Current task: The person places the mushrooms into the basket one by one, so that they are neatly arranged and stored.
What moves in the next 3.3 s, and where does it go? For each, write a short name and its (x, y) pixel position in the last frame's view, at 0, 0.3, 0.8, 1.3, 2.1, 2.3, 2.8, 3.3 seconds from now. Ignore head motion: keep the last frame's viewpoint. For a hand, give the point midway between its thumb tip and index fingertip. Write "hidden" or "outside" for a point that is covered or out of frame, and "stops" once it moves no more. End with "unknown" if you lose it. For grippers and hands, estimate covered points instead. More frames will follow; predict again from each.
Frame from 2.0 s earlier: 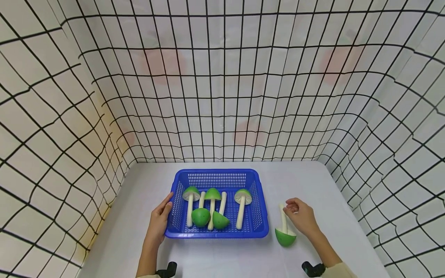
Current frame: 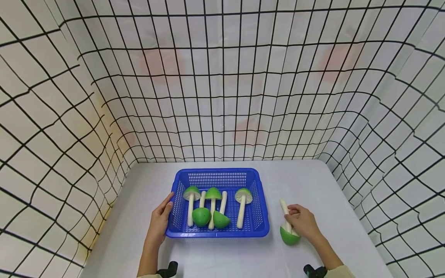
green-capped toy mushroom with white stem: (289, 226) (290, 220) (283, 209) (266, 201) (247, 209) (245, 210) (243, 210) hidden
right hand: (289, 212) (290, 205) (283, 193) (266, 185) (247, 193) (246, 193) (244, 195) unknown

